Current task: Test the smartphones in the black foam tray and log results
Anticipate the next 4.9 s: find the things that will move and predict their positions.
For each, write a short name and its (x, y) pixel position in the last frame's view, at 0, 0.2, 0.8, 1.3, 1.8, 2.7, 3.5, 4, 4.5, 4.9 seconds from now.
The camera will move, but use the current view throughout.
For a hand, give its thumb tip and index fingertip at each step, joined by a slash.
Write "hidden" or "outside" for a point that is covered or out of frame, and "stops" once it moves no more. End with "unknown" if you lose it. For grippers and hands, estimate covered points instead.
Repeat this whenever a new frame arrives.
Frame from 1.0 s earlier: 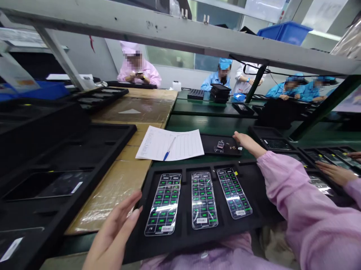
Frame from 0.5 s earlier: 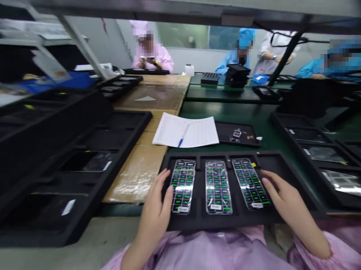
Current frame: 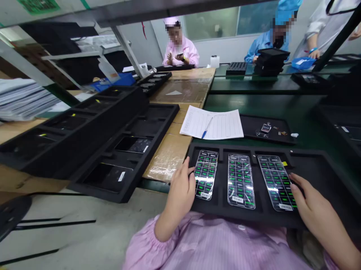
left hand: (191, 172)/(189, 157) (191, 173)/(188, 158) (198, 154)/(191, 141) (218, 169)/(217, 143) (202, 144)/(198, 131) (209, 163)/(215, 144) (208, 162)/(215, 144) (228, 189)/(230, 164) (232, 191)/(231, 163) (221, 176)/(221, 159)
right hand: (291, 185)/(289, 176) (291, 185)/(288, 176) (291, 186)/(285, 176) (287, 184)/(282, 175) (288, 184)/(283, 175) (286, 181)/(283, 171) (282, 183)/(283, 172) (251, 185)/(248, 170) (249, 191)/(247, 171) (268, 184)/(265, 168)

